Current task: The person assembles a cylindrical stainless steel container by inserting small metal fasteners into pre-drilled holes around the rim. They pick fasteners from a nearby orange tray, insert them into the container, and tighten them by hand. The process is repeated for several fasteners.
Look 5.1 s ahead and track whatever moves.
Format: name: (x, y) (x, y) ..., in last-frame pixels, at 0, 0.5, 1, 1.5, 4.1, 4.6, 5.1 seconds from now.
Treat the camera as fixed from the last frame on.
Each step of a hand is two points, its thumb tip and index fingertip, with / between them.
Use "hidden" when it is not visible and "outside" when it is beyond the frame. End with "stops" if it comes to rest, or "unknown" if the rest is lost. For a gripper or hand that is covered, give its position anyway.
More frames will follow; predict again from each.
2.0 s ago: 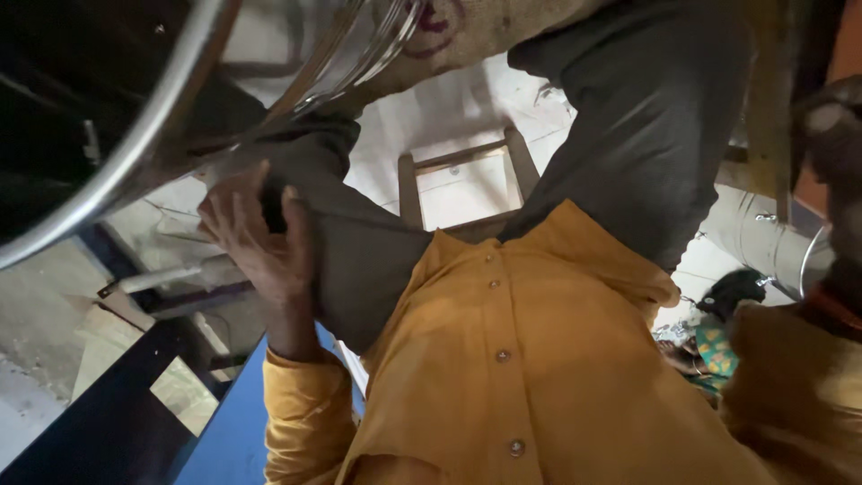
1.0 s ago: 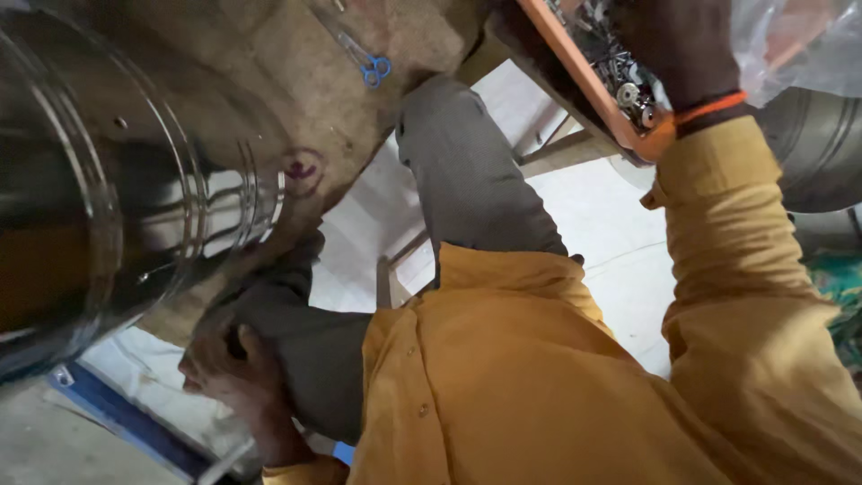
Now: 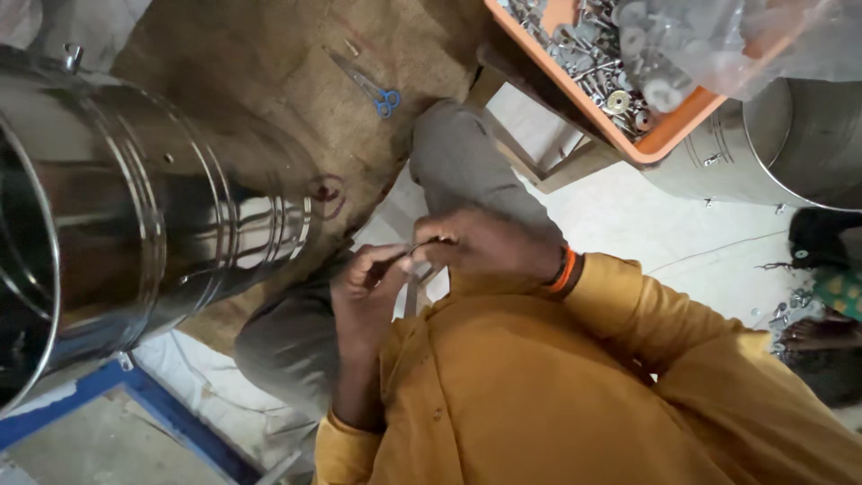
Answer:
small steel bolt fastener: (412, 251) (435, 233) (398, 246) (405, 247) (377, 287) (362, 278) (366, 288)
left hand: (407, 265)/(403, 254) (380, 262)/(379, 261) (382, 252)/(378, 254) (409, 255)/(396, 254) (367, 289)/(363, 292) (362, 284)/(363, 283) (353, 288)/(361, 299)
right hand: (418, 258)/(425, 258) (434, 249)/(405, 226) (413, 258)/(409, 256) (417, 253)/(417, 257) unknown

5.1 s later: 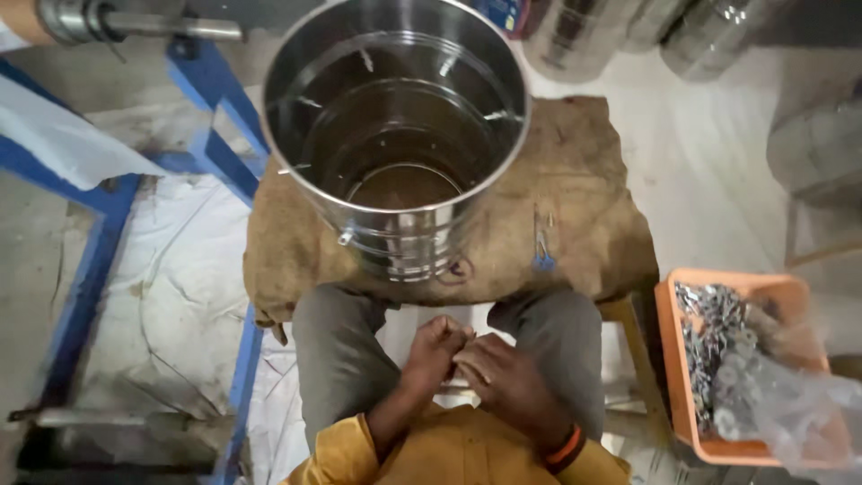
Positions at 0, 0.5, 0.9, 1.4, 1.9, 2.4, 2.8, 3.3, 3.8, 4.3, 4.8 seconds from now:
small steel bolt fastener: (472, 337) (469, 346) (499, 318) (527, 200) (515, 189) (508, 187) (504, 185) (496, 194) (504, 191) stops
left hand: (466, 329)/(461, 340) (463, 337)/(458, 347) (448, 317)/(453, 331) (437, 363)/(441, 353) (426, 353)/(435, 345) (427, 360)/(439, 349) (411, 333)/(418, 331) (474, 148)/(474, 142) (483, 180)/(493, 174) (488, 178)/(495, 166) (487, 174)/(496, 167)
right hand: (465, 370)/(464, 360) (489, 349)/(485, 333) (511, 330)/(505, 320) (542, 212)/(543, 203) (528, 196)/(530, 188) (512, 191)/(515, 188) (511, 191)/(510, 185) (502, 203)/(501, 194) (512, 198)/(513, 192) (509, 200)/(509, 190) (508, 197)/(514, 202)

